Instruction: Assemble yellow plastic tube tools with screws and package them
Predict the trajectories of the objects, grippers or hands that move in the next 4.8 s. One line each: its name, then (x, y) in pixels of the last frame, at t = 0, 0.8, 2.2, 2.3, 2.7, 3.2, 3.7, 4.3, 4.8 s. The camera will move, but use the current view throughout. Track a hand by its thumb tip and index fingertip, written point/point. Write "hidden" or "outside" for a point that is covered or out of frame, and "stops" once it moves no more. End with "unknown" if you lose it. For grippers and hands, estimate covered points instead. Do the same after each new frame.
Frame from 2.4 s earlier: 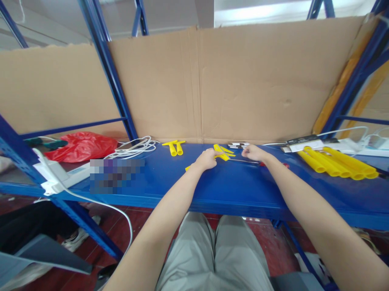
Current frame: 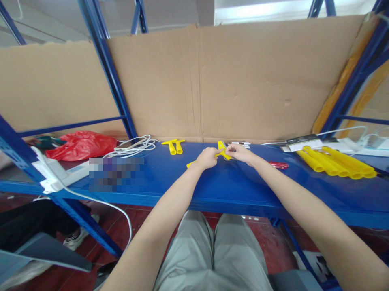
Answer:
yellow T-shaped plastic tube tool: (205, 159) (206, 159) (206, 159) (206, 159) (219, 152) (218, 143) (210, 159) stops
left hand: (214, 158)/(223, 151) (214, 157)/(222, 150) (214, 156)/(224, 145) (215, 156)/(225, 145) (219, 156)/(230, 150) (217, 149)/(224, 139) (217, 150)/(212, 138) (218, 150)/(215, 140) (220, 151)/(219, 143)
right hand: (226, 153)/(226, 153) (227, 154)/(226, 155) (224, 150)/(224, 145) (225, 150)/(225, 144) (231, 147)/(229, 142) (244, 148)/(240, 146) (250, 152)/(246, 150) (246, 153)/(242, 153) (246, 154)/(242, 157)

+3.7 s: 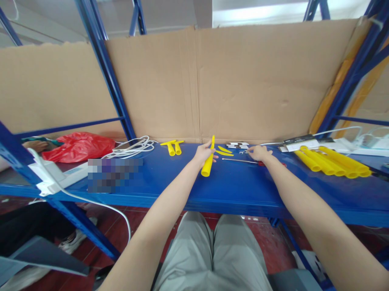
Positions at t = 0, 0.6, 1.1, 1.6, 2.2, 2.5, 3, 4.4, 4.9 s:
left hand: (216, 150)/(211, 139) (217, 150)/(213, 141) (219, 151)/(218, 143) (219, 150)/(219, 143) (220, 150)/(219, 144) (221, 151)/(220, 143) (223, 149)/(225, 141) (224, 153)/(226, 144) (224, 153)/(227, 144)
right hand: (248, 152)/(245, 151) (245, 153)/(241, 154) (244, 155)/(241, 157) (244, 154)/(242, 157) (244, 155)/(240, 155) (233, 140)/(233, 143) (224, 140)/(227, 142) (225, 144)/(226, 144) (226, 144)/(227, 145)

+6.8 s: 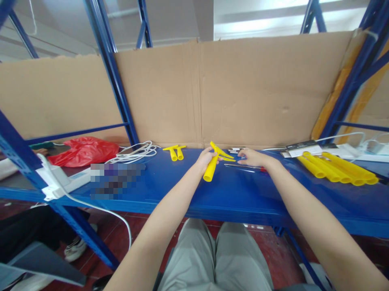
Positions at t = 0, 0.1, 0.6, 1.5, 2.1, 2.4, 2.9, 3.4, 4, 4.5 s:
red-handled screwdriver: (259, 168) (259, 168) (262, 169) (261, 158) (255, 149) stops
right hand: (238, 162)/(237, 158) (246, 164)/(247, 161) (264, 174)/(264, 170) (262, 163)/(262, 161) (257, 151)/(254, 149) stops

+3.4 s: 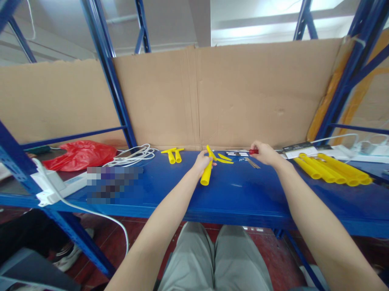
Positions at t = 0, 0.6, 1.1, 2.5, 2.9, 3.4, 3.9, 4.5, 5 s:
yellow T-shaped plastic tube tool: (208, 168) (208, 168) (208, 168) (207, 170) (200, 169) (198, 169) stops
red-handled screwdriver: (249, 151) (249, 151) (249, 151) (248, 151) (242, 155) (240, 156) (239, 157) stops
left hand: (212, 159)/(209, 150) (212, 159)/(210, 151) (212, 159)/(210, 150) (212, 159)/(210, 151) (207, 160)/(207, 151) (205, 159)/(205, 150) stops
right hand: (252, 154)/(250, 151) (252, 154)/(250, 151) (253, 153)/(251, 151) (251, 153)/(248, 151) (243, 158)/(244, 158) (240, 158)/(242, 160) (239, 159)/(241, 161) stops

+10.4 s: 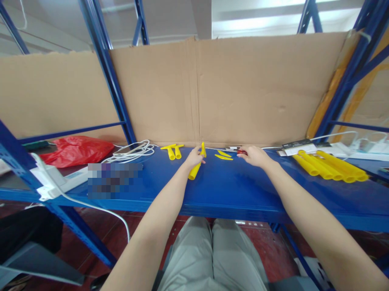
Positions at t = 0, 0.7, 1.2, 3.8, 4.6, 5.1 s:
yellow T-shaped plastic tube tool: (197, 165) (197, 166) (196, 164) (207, 164) (207, 165) (204, 160)
red-handled screwdriver: (238, 151) (238, 153) (253, 151) (271, 164) stops
black and white packaging card: hidden hidden hidden (236, 144) (252, 129) (237, 134)
left hand: (203, 156)/(203, 147) (204, 156)/(204, 147) (199, 156)/(198, 147) (197, 158)/(202, 157) (214, 153)/(206, 157) (208, 155)/(207, 155)
right hand: (239, 154)/(239, 155) (238, 156)/(239, 155) (253, 155)/(254, 157) (241, 144)/(245, 143) (254, 131)/(263, 127) (239, 138)/(247, 131)

